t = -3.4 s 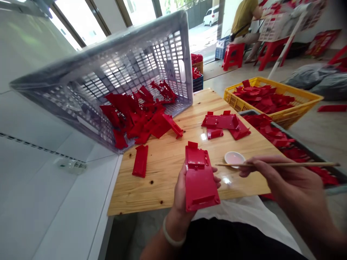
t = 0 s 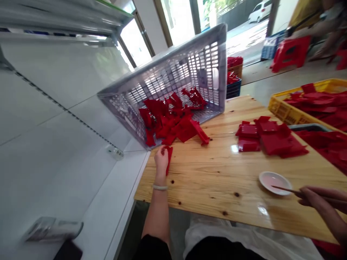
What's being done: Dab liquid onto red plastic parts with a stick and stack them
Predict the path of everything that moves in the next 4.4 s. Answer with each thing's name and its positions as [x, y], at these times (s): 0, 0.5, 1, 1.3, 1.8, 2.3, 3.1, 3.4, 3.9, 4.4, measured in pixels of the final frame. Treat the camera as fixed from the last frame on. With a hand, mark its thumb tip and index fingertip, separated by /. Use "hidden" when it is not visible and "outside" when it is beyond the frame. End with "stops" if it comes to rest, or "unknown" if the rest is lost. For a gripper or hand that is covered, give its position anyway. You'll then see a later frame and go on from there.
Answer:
thin wooden stick: hidden [319, 195] [313, 186] [323, 187] outside [309, 218] [287, 181] [278, 180] [278, 181] [316, 180]
red plastic part: [168, 157] [174, 162] [191, 166] [210, 168] [219, 177] [222, 180] [220, 182] [222, 183] [222, 182] [225, 167]
left hand: [167, 149]/[167, 145] [179, 159]/[174, 155] [193, 160]/[197, 159] [201, 164]/[214, 160] [204, 164]/[230, 177] [214, 172]/[224, 167] [205, 167]/[236, 184] [206, 167]/[238, 185] [205, 166]/[238, 186] [214, 156]/[232, 164]

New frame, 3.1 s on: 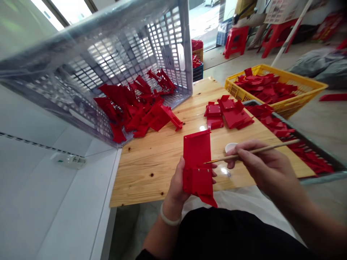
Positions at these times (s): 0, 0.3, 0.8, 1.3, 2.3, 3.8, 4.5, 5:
thin wooden stick: [252, 152] [245, 153] [245, 153] [270, 145] [299, 145] [269, 146] [267, 145] [270, 162]
red plastic part: [198, 167] [199, 167] [199, 167] [199, 150] [236, 114] stops
red plastic part: [158, 119] [158, 119] [158, 119] [158, 119] [162, 115] [178, 149] [190, 161] [200, 165]
left hand: [182, 155]/[211, 163] [183, 155]/[212, 164] [182, 154]/[213, 164] [189, 140]/[204, 145] [172, 109]/[167, 108] [166, 138]/[185, 145] [174, 148]/[200, 155] [189, 153]/[207, 161]
right hand: [238, 149]/[232, 152] [235, 151]/[231, 151] [235, 152]/[231, 153] [261, 141]/[255, 142] [298, 142]/[293, 140] [255, 147]/[254, 147] [254, 144]/[255, 147] [240, 165]/[233, 162]

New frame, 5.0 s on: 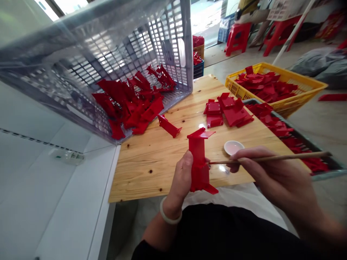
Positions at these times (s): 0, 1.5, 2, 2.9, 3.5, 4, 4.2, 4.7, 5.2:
thin wooden stick: [268, 159] [247, 149] [251, 145] [272, 144] [261, 129] [301, 134] [305, 134] [308, 135] [259, 140]
red plastic part: [199, 161] [199, 163] [199, 158] [226, 125] [226, 125] [244, 117] [240, 110] [231, 107] [231, 107]
pile of red plastic parts: [227, 112] [227, 112] [227, 112] [227, 112] [227, 112] [241, 105] [251, 104] hidden hidden
left hand: [188, 150]/[206, 158] [180, 146]/[211, 160] [180, 142]/[208, 155] [170, 124]/[159, 115] [180, 125]/[177, 113] [238, 127]/[239, 110] [255, 123]/[256, 105] [195, 110]/[195, 102] [171, 131]/[166, 131]
right hand: [239, 161]/[231, 159] [237, 149]/[231, 149] [240, 146]/[233, 146] [259, 141]/[254, 140] [256, 125]/[251, 129] [299, 130]/[288, 132] [304, 129]/[291, 132] [306, 130]/[292, 133] [247, 141]/[248, 143]

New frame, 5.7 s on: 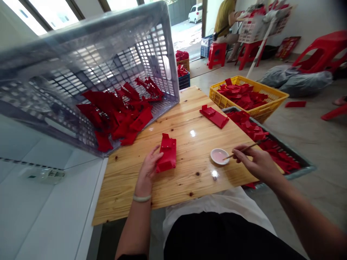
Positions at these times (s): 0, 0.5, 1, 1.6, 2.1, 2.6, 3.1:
thin wooden stick: [242, 150] [242, 151] [236, 158] [231, 158] [231, 168] [226, 175] [249, 161]
red plastic part: [167, 153] [170, 159] [191, 167] [192, 168] [191, 168] [190, 168] [194, 153]
left hand: [164, 154]/[161, 146] [163, 152]/[176, 150] [177, 156]/[200, 159] [178, 155]/[197, 158] [176, 157]/[196, 159] [177, 156]/[189, 153] [186, 140]/[191, 139]
right hand: [233, 152]/[233, 154] [232, 153]/[232, 154] [221, 157]/[219, 155] [216, 157]/[214, 155] [212, 167]/[208, 163] [211, 171]/[203, 168] [232, 157]/[229, 154]

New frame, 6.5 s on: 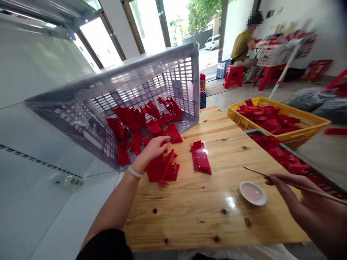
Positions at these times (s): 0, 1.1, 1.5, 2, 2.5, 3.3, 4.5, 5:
thin wooden stick: [293, 185] [289, 191] [293, 195] [294, 191] [331, 206] [292, 210] [293, 216] [325, 195]
red plastic part: [201, 157] [201, 181] [209, 188] [210, 190] [217, 200] [221, 205] [219, 199] [219, 168]
left hand: [170, 146]/[174, 142] [196, 181]/[203, 176] [194, 179]/[212, 181] [197, 180]/[212, 184] [199, 189]/[227, 197] [202, 193]/[231, 204] [209, 194]/[220, 189] [215, 154]/[223, 162]
right hand: [270, 180]/[271, 175] [277, 191]/[275, 193] [281, 194]/[277, 195] [280, 193]/[276, 193] [301, 201]/[289, 194] [274, 206]/[262, 204] [262, 212]/[257, 211] [297, 191]/[289, 186]

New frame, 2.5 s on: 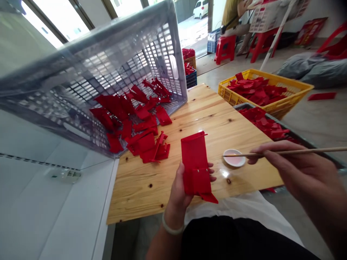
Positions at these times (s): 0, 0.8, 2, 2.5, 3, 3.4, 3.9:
thin wooden stick: [285, 152] [252, 161] [251, 164] [283, 146] [280, 152] [256, 151] [259, 148]
red plastic part: [197, 166] [200, 170] [200, 166] [204, 142] [218, 120] stops
red plastic part: [159, 146] [159, 146] [159, 146] [159, 146] [159, 146] [157, 142] [152, 151]
left hand: [182, 160]/[207, 164] [184, 163]/[210, 168] [190, 162]/[202, 158] [200, 130]/[207, 136] [177, 132]/[174, 125] [155, 151]/[153, 150] [154, 157]/[151, 150]
right hand: [263, 154]/[255, 150] [239, 160]/[231, 161] [229, 167]/[224, 167] [262, 147]/[257, 145] [269, 152]/[265, 154] [245, 151]/[246, 154] [248, 147]/[252, 153]

